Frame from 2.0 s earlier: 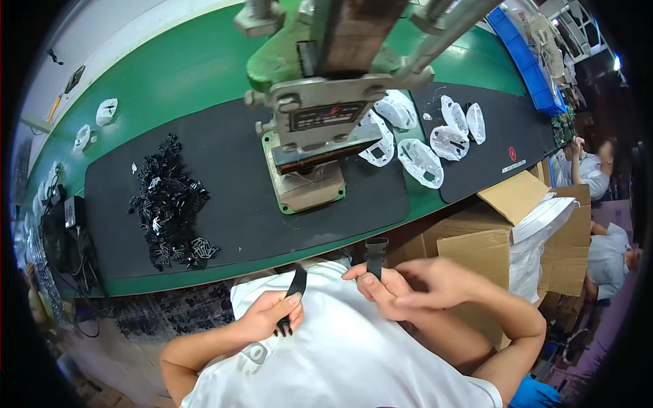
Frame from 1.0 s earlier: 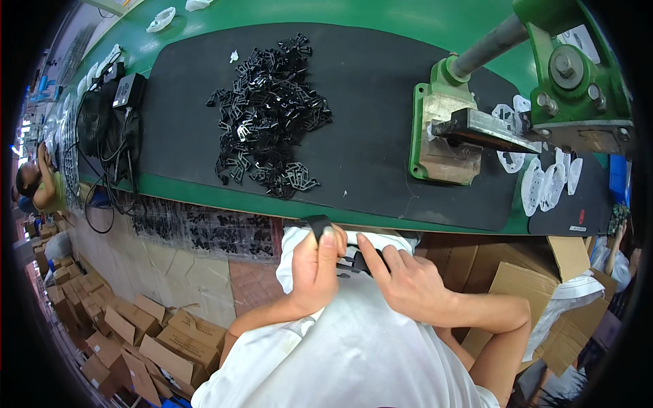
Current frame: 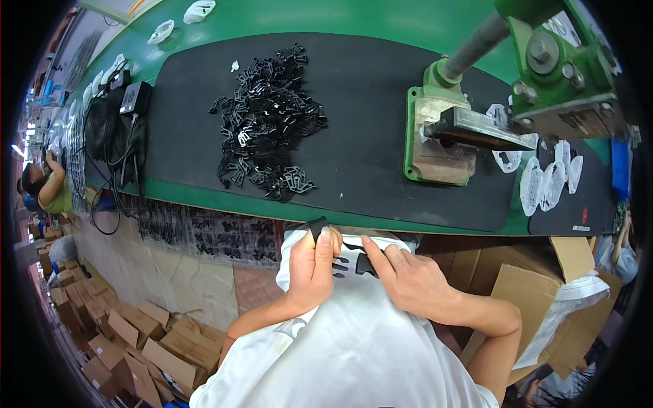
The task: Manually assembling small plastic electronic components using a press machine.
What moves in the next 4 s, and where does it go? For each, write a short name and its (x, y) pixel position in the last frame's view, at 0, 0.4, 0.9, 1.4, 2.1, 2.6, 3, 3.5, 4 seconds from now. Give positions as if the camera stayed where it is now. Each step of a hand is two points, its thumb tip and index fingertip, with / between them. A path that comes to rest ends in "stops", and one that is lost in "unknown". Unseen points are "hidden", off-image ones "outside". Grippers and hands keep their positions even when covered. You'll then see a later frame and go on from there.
white plastic mouse shell: (506, 153) (506, 153) (506, 153) (506, 153) (506, 153) (506, 153) (506, 153) (503, 155) (490, 217)
small black pronged plastic insert: hidden hidden hidden hidden hidden (300, 180) (368, 197) (444, 229) (500, 255)
left hand: (325, 233)/(334, 254) (334, 233)/(340, 253) (347, 236)/(357, 225) (301, 265)/(296, 262) (285, 163)/(284, 158) (283, 154)/(285, 148) (338, 179)/(340, 177) (402, 225)/(404, 224) (429, 237)/(444, 187)
right hand: (388, 273)/(368, 238) (382, 277)/(361, 242) (372, 284)/(356, 252) (406, 299)/(410, 287) (386, 249)/(384, 237) (318, 186)/(314, 173) (375, 197)/(375, 187) (477, 184)/(483, 179) (494, 257)/(501, 250)

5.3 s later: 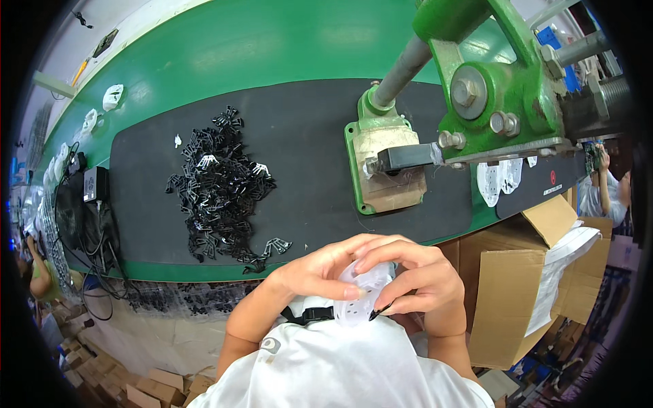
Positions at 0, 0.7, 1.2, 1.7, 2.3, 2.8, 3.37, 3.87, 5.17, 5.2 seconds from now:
white plastic mouse shell: (361, 291) (334, 236) (338, 236) (340, 236) (340, 239) (346, 232) (428, 183) (415, 168) stops
small black pronged plastic insert: (379, 311) (358, 245) (364, 236) (355, 240) (351, 247) (352, 236) (428, 183) (415, 161) (410, 162) (409, 162)
left hand: (356, 296)/(394, 242) (341, 252)/(309, 231) (357, 256)/(317, 237) (366, 250)/(318, 236) (350, 248)/(317, 220) (355, 242)/(325, 209) (409, 205)/(402, 167) (415, 192)/(400, 140) (405, 188)/(390, 149) (405, 188)/(390, 149)
right hand: (382, 313)/(377, 300) (362, 246)/(376, 231) (371, 225)/(384, 220) (362, 230)/(373, 226) (360, 253)/(354, 235) (365, 240)/(358, 225) (454, 201)/(465, 163) (438, 178)/(451, 151) (560, 263)/(539, 212) (566, 262)/(544, 205)

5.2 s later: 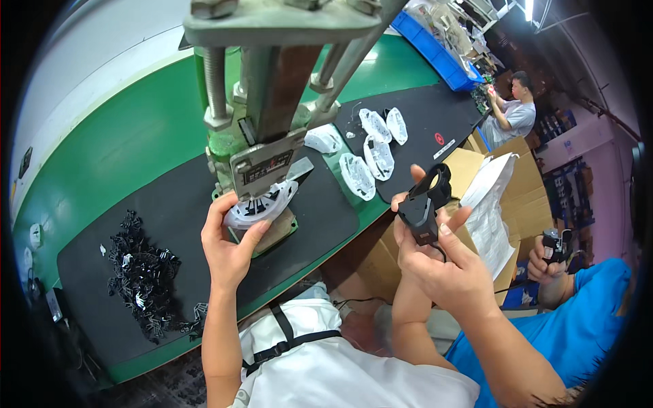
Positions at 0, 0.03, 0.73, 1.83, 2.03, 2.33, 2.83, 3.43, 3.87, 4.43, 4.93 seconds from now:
white plastic mouse shell: (261, 205) (261, 206) (248, 209) (241, 215) (243, 214) (243, 214) (245, 214) (299, 259) (343, 212) (117, 174) (98, 198)
small black pronged plastic insert: (260, 202) (260, 202) (260, 200) (258, 203) (261, 202) (261, 201) (260, 203) (302, 261) hidden hidden hidden
metal press lever with red knob: (354, 53) (354, 53) (354, 53) (414, 171) (396, 190) (368, 192) (356, 198) outside stops
left hand: (265, 224)/(241, 199) (265, 224)/(241, 199) (267, 222)/(245, 196) (270, 221)/(241, 197) (273, 219)/(241, 196) (272, 220)/(238, 200) (270, 220)/(237, 200) (307, 275)/(289, 272) (327, 203)/(327, 202) (102, 166)/(102, 177) (296, 302)/(269, 267)
right hand: (457, 207)/(412, 177) (461, 203)/(411, 170) (385, 207)/(392, 190) (433, 249)/(486, 232) (408, 262)/(449, 256) (374, 263)/(401, 269) (373, 261)/(404, 268) (421, 239)/(441, 208) (390, 245)/(392, 227) (348, 254)/(345, 240) (293, 253)/(288, 241)

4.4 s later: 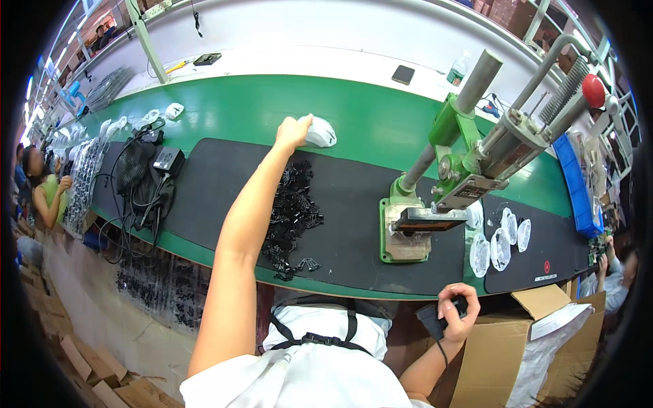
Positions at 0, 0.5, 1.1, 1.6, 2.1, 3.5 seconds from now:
white plastic mouse shell: (319, 132) (292, 126) stops
left hand: (307, 117)/(299, 124) (392, 306)/(391, 273) (453, 293)/(442, 281) (446, 295)/(427, 291) (418, 335)/(436, 305) (453, 324)/(466, 307)
right hand: (446, 303)/(453, 290) (421, 270)/(424, 261) (394, 329)/(401, 317) (418, 321)/(430, 319) (426, 316)/(432, 302) (484, 289)/(508, 253)

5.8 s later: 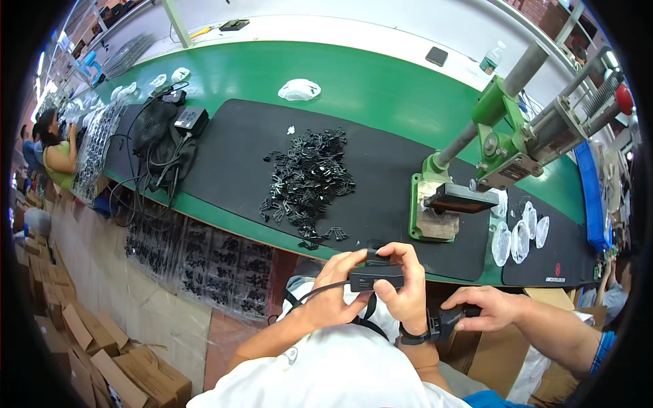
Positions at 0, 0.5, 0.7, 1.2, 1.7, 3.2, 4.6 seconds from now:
left hand: (368, 292)/(362, 251) (383, 283)/(371, 235) (370, 267)/(364, 231) (385, 265)/(396, 260) (373, 233)/(402, 256) (313, 260)/(327, 233) (287, 140)/(274, 122)
right hand: (369, 283)/(384, 251) (384, 278)/(399, 242) (381, 282)/(402, 236) (384, 276)/(407, 259) (387, 282)/(416, 247) (337, 285)/(344, 241) (280, 296)/(278, 275)

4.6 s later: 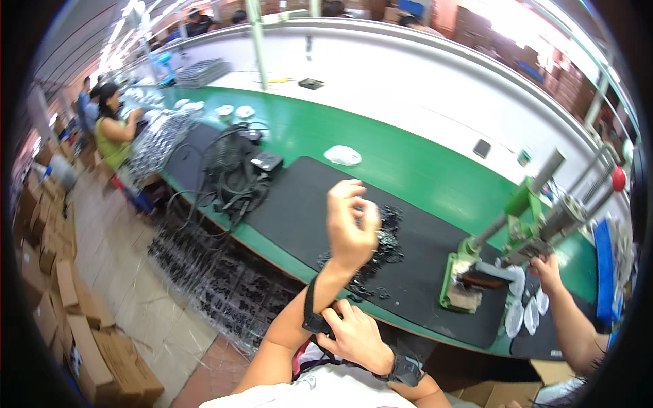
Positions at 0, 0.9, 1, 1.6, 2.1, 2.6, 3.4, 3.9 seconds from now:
left hand: (372, 207)/(365, 190) (422, 196)/(428, 188) (430, 195)/(433, 185) (483, 287)/(485, 282) (488, 361)/(494, 352) (418, 335)/(425, 328) (424, 343)/(429, 338) (427, 352)/(430, 347)
right hand: (322, 332)/(327, 314) (334, 317)/(347, 296) (329, 316)/(349, 294) (345, 312)/(336, 313) (343, 326)/(342, 325) (420, 326)/(416, 319) (487, 293)/(486, 284) (487, 368)/(474, 356)

